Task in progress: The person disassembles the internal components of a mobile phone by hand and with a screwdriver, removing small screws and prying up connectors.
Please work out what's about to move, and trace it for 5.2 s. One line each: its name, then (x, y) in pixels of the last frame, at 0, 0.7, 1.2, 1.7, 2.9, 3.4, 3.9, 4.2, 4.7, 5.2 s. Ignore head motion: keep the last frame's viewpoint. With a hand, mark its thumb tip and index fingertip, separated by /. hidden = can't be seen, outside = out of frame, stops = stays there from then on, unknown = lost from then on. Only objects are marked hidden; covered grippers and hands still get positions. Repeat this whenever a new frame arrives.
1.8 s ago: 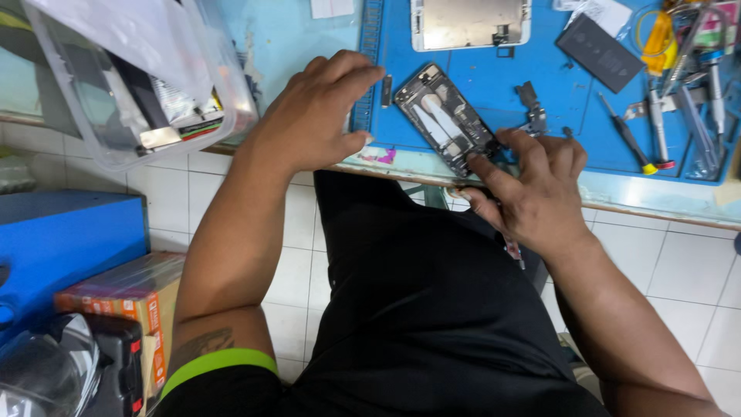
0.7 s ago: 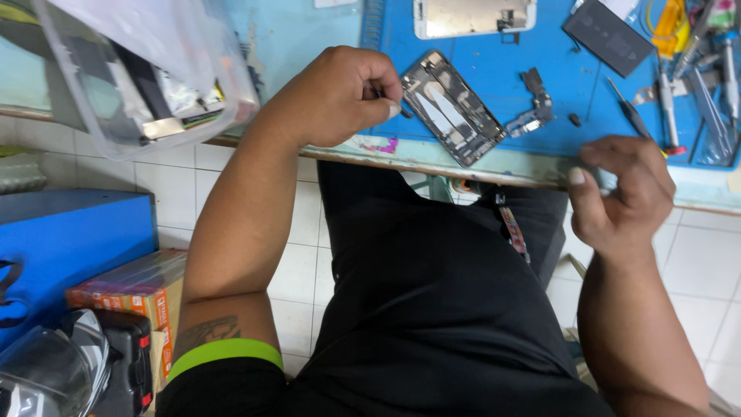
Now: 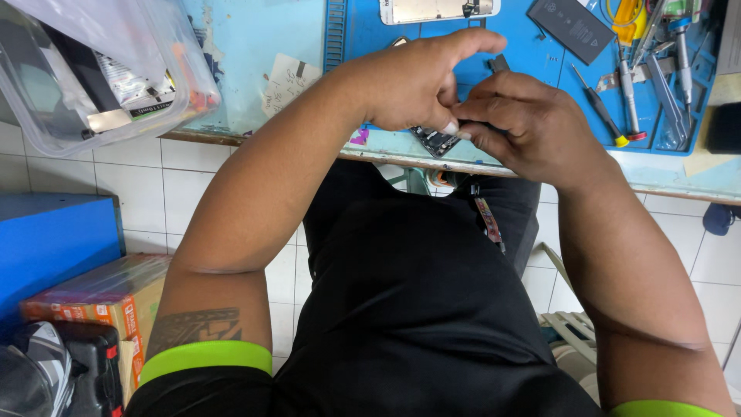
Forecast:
opened phone chassis: (432, 125) (432, 125) (416, 83) (416, 83) (434, 85) (437, 85) (427, 87) (427, 91) (424, 82) (419, 86)
small rectangular metal phone component: (417, 107) (449, 125) (442, 125) (443, 123) (537, 101) (540, 104) (535, 106) (533, 107) (508, 122) (477, 118)
left hand: (449, 130)/(499, 38) (412, 114)/(425, 106) (421, 149)/(425, 141) (423, 145)/(431, 132) (426, 111)/(430, 81) (440, 115)/(453, 110) (454, 111)/(452, 107) (454, 106)/(458, 102) (459, 114)/(448, 114) (458, 98)/(453, 93)
right hand: (464, 139)/(457, 112) (462, 133)/(465, 115) (457, 132)/(455, 114) (460, 125)/(455, 114) (556, 94)/(563, 92) (556, 98)/(563, 100) (550, 102)/(557, 105) (548, 104)/(555, 107) (520, 120)/(529, 118) (466, 129)/(470, 118)

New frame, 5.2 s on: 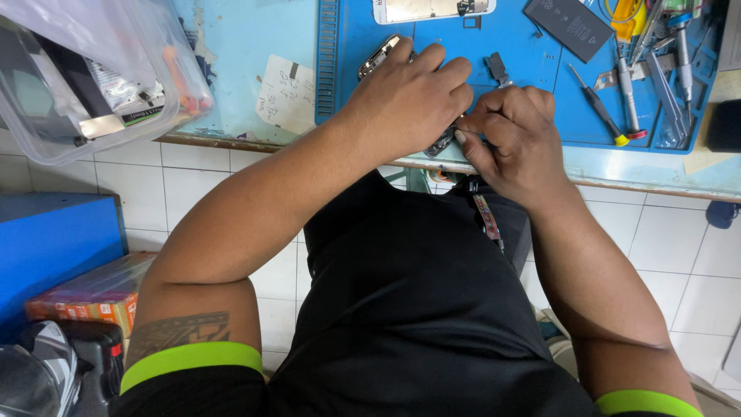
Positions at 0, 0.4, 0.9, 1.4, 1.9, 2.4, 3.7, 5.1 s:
small rectangular metal phone component: (470, 127) (448, 124) (434, 124) (421, 124) (443, 128) stops
left hand: (451, 105)/(446, 100) (433, 122)/(440, 119) (425, 134)/(416, 133) (398, 124)/(395, 115) (408, 127)/(416, 120) (430, 138)/(420, 129) (450, 117)/(450, 109) (414, 158)/(428, 144)
right hand: (460, 137)/(462, 126) (456, 134)/(456, 122) (465, 113)/(470, 103) (437, 120)/(450, 119) (459, 102)/(461, 95) (454, 125)/(429, 120) (469, 154)/(464, 134) (453, 148)/(453, 125)

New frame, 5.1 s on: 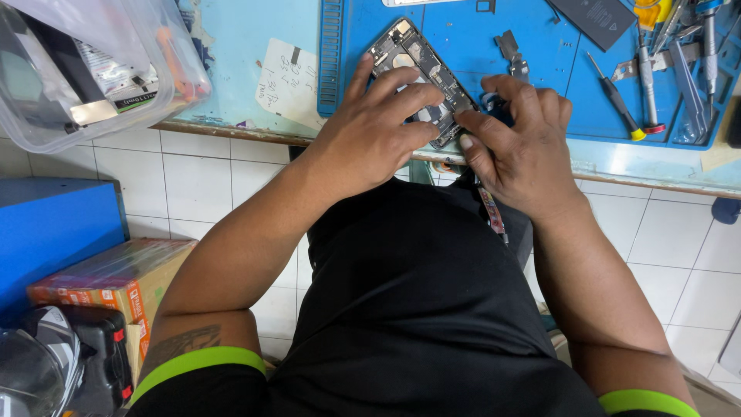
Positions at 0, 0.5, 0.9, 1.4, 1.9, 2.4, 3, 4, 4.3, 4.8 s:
left hand: (419, 150)/(434, 136) (422, 151)/(432, 138) (429, 151)/(432, 143) (427, 145)/(432, 139) (431, 140)/(430, 133) (435, 134)/(432, 124) stops
right hand: (461, 141)/(462, 116) (459, 143)/(462, 121) (459, 144)/(463, 121) (449, 170)/(450, 147) (449, 144)/(453, 128) (451, 154)/(459, 136) (457, 152)/(461, 134) (463, 157)/(462, 127) (461, 152)/(456, 120) (460, 157)/(454, 121)

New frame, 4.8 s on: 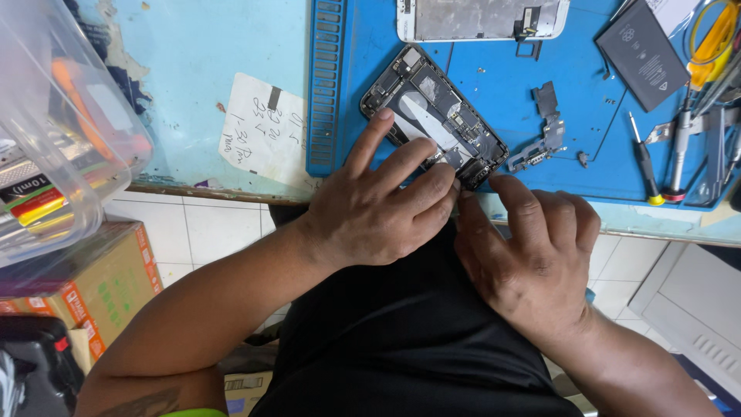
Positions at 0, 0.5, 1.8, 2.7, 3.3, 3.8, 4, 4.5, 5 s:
opened phone chassis: (434, 117) (435, 120) (432, 118) (430, 119) (428, 119) (426, 115) (419, 119) (419, 117) (421, 124)
left hand: (447, 210)/(433, 196) (447, 210)/(429, 198) (449, 216)/(422, 197) (446, 216)/(422, 199) (446, 215)/(417, 200) (445, 213)/(419, 195) (439, 216)/(416, 197) (442, 212)/(420, 194) (439, 209)/(432, 189)
right hand: (467, 227)/(467, 193) (471, 230)/(469, 197) (456, 224)/(462, 201) (456, 229)/(463, 201) (453, 231)/(460, 203) (468, 232)/(463, 201) (469, 231)/(460, 203) (451, 230)/(458, 199) (531, 219)/(543, 202)

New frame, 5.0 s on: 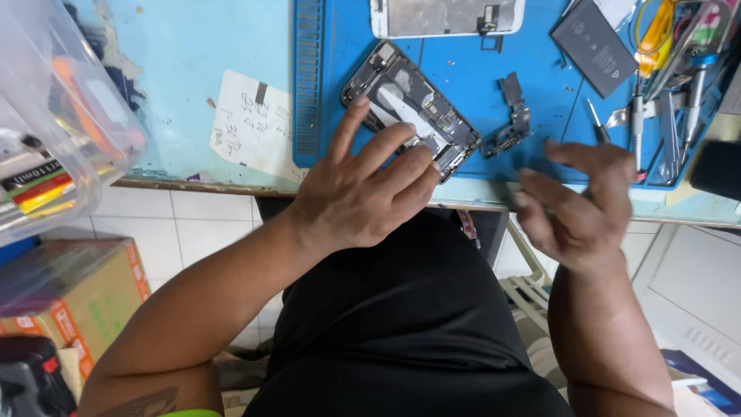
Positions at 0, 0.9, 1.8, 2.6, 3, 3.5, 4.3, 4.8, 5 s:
opened phone chassis: (411, 110) (428, 113) (408, 111) (423, 115) (413, 116) (410, 112) (419, 120) (409, 114) (409, 113)
left hand: (432, 190)/(424, 172) (446, 142)/(441, 144) (460, 133)/(447, 127) (440, 172)/(445, 167) (448, 146)/(438, 144) (458, 142)/(453, 127) (430, 200)/(439, 173) (438, 196)/(438, 173) (440, 201)/(436, 174)
right hand: (518, 195)/(528, 177) (539, 203)/(550, 198) (523, 205)/(537, 199) (444, 205)/(454, 164) (438, 204)/(452, 164) (437, 205)/(450, 162) (438, 213)/(456, 162) stops

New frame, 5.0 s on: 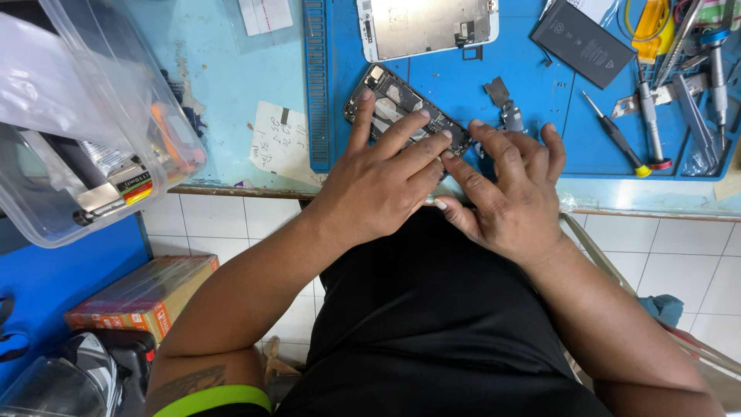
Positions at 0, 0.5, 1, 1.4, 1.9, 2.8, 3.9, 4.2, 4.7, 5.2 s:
silver screwdriver with red cap: (648, 116) (648, 116) (648, 116) (648, 116) (648, 116) (648, 116) (648, 116) (648, 116) (647, 113) (697, 181)
left hand: (440, 190)/(436, 167) (439, 190)/(438, 166) (442, 193)/(433, 172) (438, 185)/(431, 173) (423, 178)/(433, 163) (415, 175)/(426, 163) stops
right hand: (433, 201)/(449, 157) (434, 201)/(450, 157) (433, 201)/(450, 155) (529, 212)/(543, 199) (652, 204)/(661, 201) (590, 160)/(599, 158) (624, 178)/(631, 173) (658, 158)/(672, 152) (648, 144)/(657, 149) (712, 186)/(736, 194)

